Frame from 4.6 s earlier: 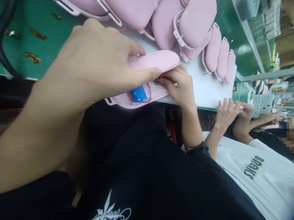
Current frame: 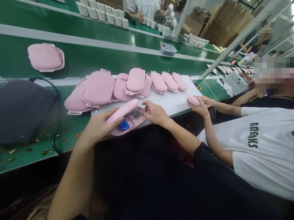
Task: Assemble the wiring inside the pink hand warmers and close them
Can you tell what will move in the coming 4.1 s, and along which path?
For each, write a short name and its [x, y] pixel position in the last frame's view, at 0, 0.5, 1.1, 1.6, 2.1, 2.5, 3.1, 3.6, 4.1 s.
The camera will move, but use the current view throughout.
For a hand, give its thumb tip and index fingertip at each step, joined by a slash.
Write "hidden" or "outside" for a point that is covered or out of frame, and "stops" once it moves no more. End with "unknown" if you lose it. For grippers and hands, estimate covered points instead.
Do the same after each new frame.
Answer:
pink hand warmer: [126, 118] [127, 118] [126, 119] [127, 118] [131, 117] [132, 116] [133, 116] [132, 116] [128, 112]
right hand: [139, 113]/[141, 107] [138, 109]/[135, 109] [138, 111]/[133, 112] [137, 108]/[133, 111] [136, 108]/[132, 112] [134, 109]/[134, 111] [133, 108]/[134, 112] [138, 113]/[132, 108] [133, 111]/[131, 116]

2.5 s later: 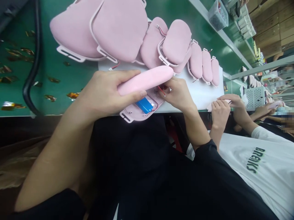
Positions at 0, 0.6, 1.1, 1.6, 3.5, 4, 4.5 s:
pink hand warmer: [145, 92] [145, 92] [156, 96] [160, 92] [226, 114] stops
pink hand warmer: hidden hidden hidden hidden hidden [129, 57] [143, 95]
left hand: [145, 90]/[147, 74] [144, 91]/[147, 75] [152, 95]/[143, 77] [152, 99]/[138, 75] unknown
right hand: [158, 87]/[157, 89] [157, 86]/[154, 90] [162, 96]/[157, 85] [158, 91]/[151, 95] unknown

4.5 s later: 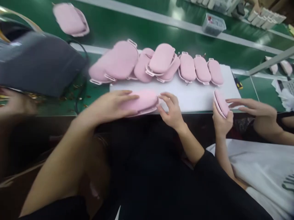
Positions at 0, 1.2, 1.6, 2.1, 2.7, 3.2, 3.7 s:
pink hand warmer: [140, 102] [135, 101] [135, 101] [135, 101] [136, 100] [133, 101] [135, 98]
left hand: [138, 111]/[137, 97] [127, 96]/[129, 89] [128, 96]/[128, 87] [129, 95]/[129, 87] [128, 96]/[129, 88] [125, 94]/[128, 90] [126, 95]/[130, 91]
right hand: [156, 112]/[156, 102] [152, 102]/[152, 101] [151, 97]/[147, 98] [150, 97]/[147, 98] [153, 96]/[149, 98] [149, 108]/[147, 97] [138, 108]/[141, 102]

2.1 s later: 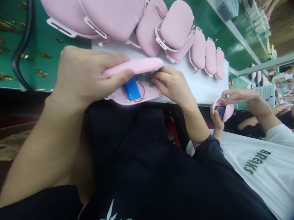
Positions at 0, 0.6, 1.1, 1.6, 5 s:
pink hand warmer: [136, 79] [136, 79] [132, 79] [141, 77] [204, 80]
left hand: [133, 71]/[127, 57] [132, 71]/[128, 58] [130, 68]/[127, 61] [135, 70]/[133, 64] [130, 106]/[148, 94]
right hand: [154, 78]/[149, 79] [158, 78]/[152, 79] [151, 92]/[148, 78] [140, 90]/[143, 83] unknown

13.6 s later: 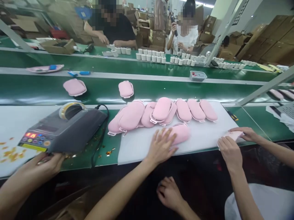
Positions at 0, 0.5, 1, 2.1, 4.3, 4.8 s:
pink hand warmer: [126, 89] [133, 113] [143, 147] [137, 146] [143, 144] [148, 142]
right hand: [162, 180]/[158, 183] [157, 183]/[155, 186] [161, 162]/[157, 156] [147, 139]/[149, 142] [154, 138]/[150, 139] [155, 138]/[153, 138]

